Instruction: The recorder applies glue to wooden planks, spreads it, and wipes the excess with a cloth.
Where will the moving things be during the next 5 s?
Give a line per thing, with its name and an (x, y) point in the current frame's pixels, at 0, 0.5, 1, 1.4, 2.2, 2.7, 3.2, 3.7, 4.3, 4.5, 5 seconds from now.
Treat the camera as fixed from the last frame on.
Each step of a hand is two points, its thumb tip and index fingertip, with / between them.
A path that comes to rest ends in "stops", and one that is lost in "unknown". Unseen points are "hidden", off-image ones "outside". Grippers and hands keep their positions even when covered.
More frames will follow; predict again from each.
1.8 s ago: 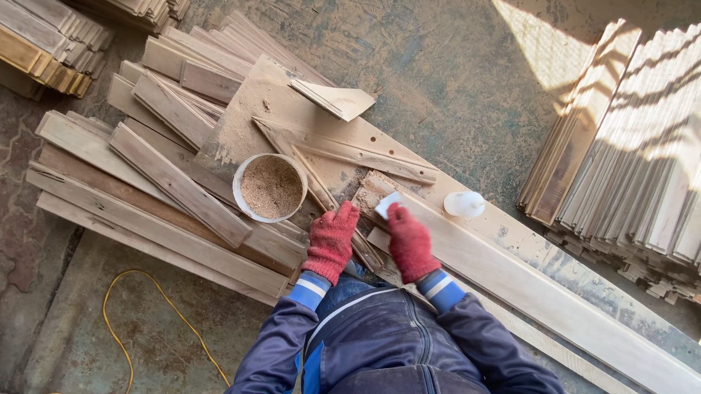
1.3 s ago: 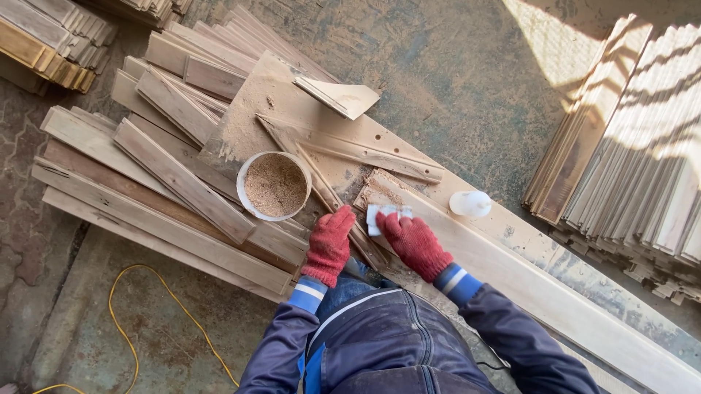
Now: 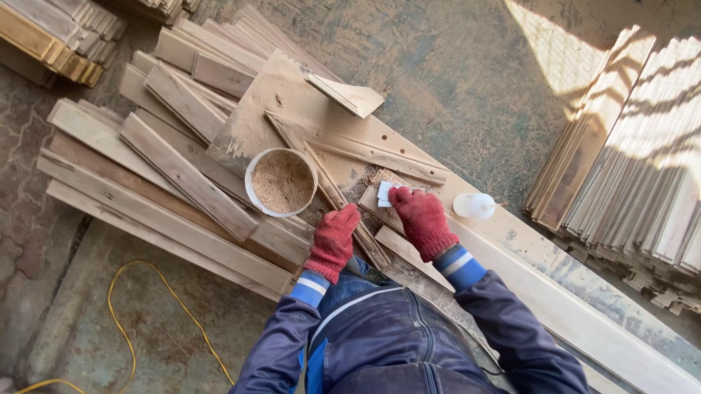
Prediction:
small folded white sanding cloth: (393, 195) (398, 225) (391, 207) (388, 202) (385, 209) (390, 207) (386, 209) (384, 186) (391, 204) (401, 206) (396, 221)
right hand: (402, 209)/(395, 196) (407, 244)/(395, 220) (402, 223)/(390, 202) (396, 215)/(387, 192) (399, 221)/(383, 200) (395, 224)/(383, 203) (396, 225)/(383, 204) (390, 205)/(381, 180) (404, 227)/(389, 198) (410, 224)/(402, 198) (410, 238)/(397, 211)

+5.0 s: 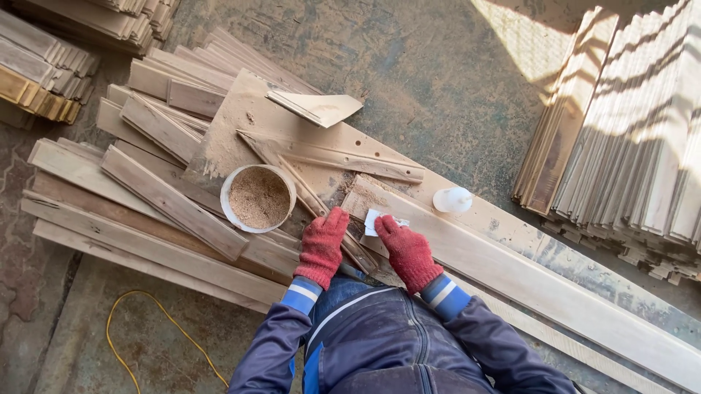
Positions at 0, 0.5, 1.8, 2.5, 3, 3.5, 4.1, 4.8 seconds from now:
small folded white sanding cloth: (382, 223) (390, 210) (396, 205) (381, 215) (382, 207) (377, 202) (367, 201) (364, 211)
right hand: (398, 238)/(382, 213) (397, 226)/(388, 203) (400, 223)/(395, 207) (399, 238)/(383, 219) (391, 221)/(383, 203) (381, 220)/(373, 201) (375, 217)/(365, 197) (373, 218)/(369, 204)

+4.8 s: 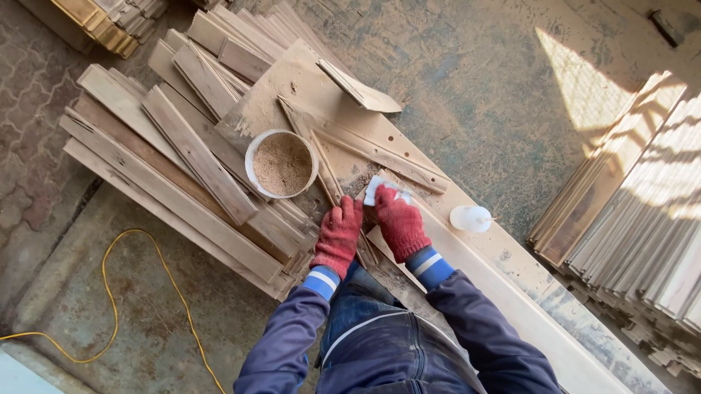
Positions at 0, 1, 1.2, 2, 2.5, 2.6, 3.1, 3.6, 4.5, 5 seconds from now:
small folded white sanding cloth: (383, 192) (407, 207) (383, 217) (397, 217) (405, 206) (410, 190) (406, 215) (401, 200) (413, 219) (409, 218)
right hand: (389, 200)/(390, 186) (413, 233)/(411, 210) (388, 236)/(385, 212) (400, 233)/(400, 210) (409, 224)/(406, 202) (419, 211)/(416, 189) (419, 235)/(413, 215) (415, 223)/(408, 197) (413, 232)/(415, 220) (417, 234)/(419, 220)

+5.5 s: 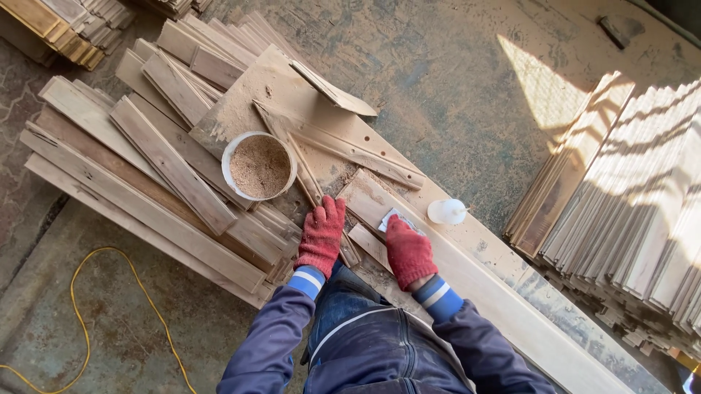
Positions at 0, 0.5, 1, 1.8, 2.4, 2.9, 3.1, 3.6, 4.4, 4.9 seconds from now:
small folded white sanding cloth: (395, 222) (399, 223) (392, 226) (370, 217) (359, 219) (369, 198) (355, 209) (358, 213) (362, 180) (367, 221)
left hand: (330, 219)/(339, 197) (330, 219)/(337, 198) (331, 220)/(338, 198) (332, 224)/(338, 200) (338, 232)/(337, 220) (342, 233)/(346, 214) (340, 233)/(342, 220) (345, 235)/(343, 230) (341, 231)/(345, 216) (339, 228)/(342, 219)
right hand: (399, 232)/(399, 213) (404, 234)/(404, 214) (401, 238)/(399, 220) (379, 225)/(374, 205) (366, 233)/(355, 216) (381, 215)/(377, 192) (360, 223)/(356, 205) (363, 227)/(358, 211) (370, 212)/(361, 191) (386, 225)/(381, 205)

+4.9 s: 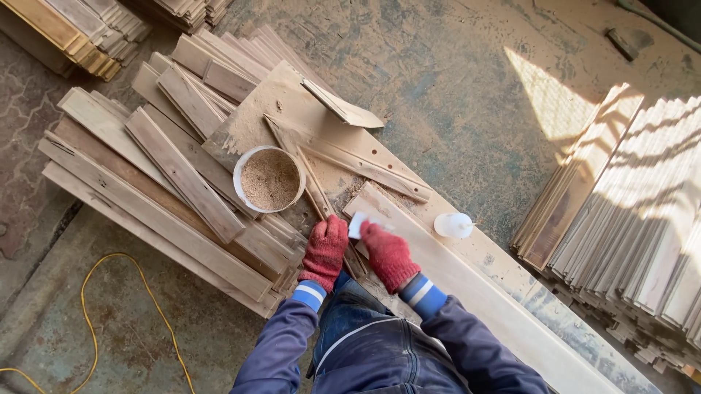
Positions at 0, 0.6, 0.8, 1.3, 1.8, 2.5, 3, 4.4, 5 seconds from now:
small folded white sanding cloth: (365, 225) (362, 199) (355, 200) (361, 207) (364, 188) (357, 203) (363, 196) (357, 182) (354, 198)
left hand: (338, 231)/(340, 223) (339, 237)/(344, 221) (341, 235)/(345, 221) (339, 233)/(341, 227) (336, 234)/(340, 224) (347, 232)/(344, 222) (341, 232)/(346, 218) (346, 235)/(354, 219) (352, 234)/(363, 215)
right hand: (383, 230)/(379, 210) (378, 205)/(370, 193) (366, 197)/(363, 194) (370, 213)/(366, 205) (378, 198)/(374, 189) (366, 226)/(361, 204) (378, 207)/(375, 192) (376, 193)/(371, 185) (380, 200)/(360, 197)

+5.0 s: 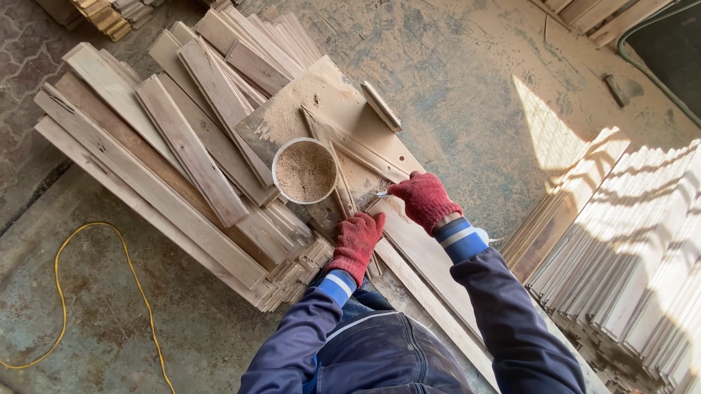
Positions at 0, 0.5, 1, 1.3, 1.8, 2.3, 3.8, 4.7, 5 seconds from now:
small folded white sanding cloth: (383, 194) (386, 208) (385, 197) (373, 210) (387, 186) (367, 204) (397, 238) (418, 252) (440, 260)
white plastic glue bottle: (481, 236) (481, 236) (481, 236) (481, 236) (481, 236) (481, 236) (481, 236) (424, 147) (357, 135)
left hand: (368, 228)/(381, 212) (364, 226)/(363, 215) (359, 233)/(361, 219) (359, 230)/(359, 221) (360, 233)/(365, 217) (346, 234)/(357, 219) (386, 240)/(378, 206) (417, 179)/(420, 112) (371, 153)/(345, 105)
right hand: (411, 199)/(389, 193) (402, 226)/(395, 208) (397, 223)/(387, 206) (389, 227)/(381, 207) (391, 212)/(386, 194) (387, 223)/(384, 203) (401, 264)/(400, 240) (422, 278)/(433, 258) (437, 278)/(473, 248)

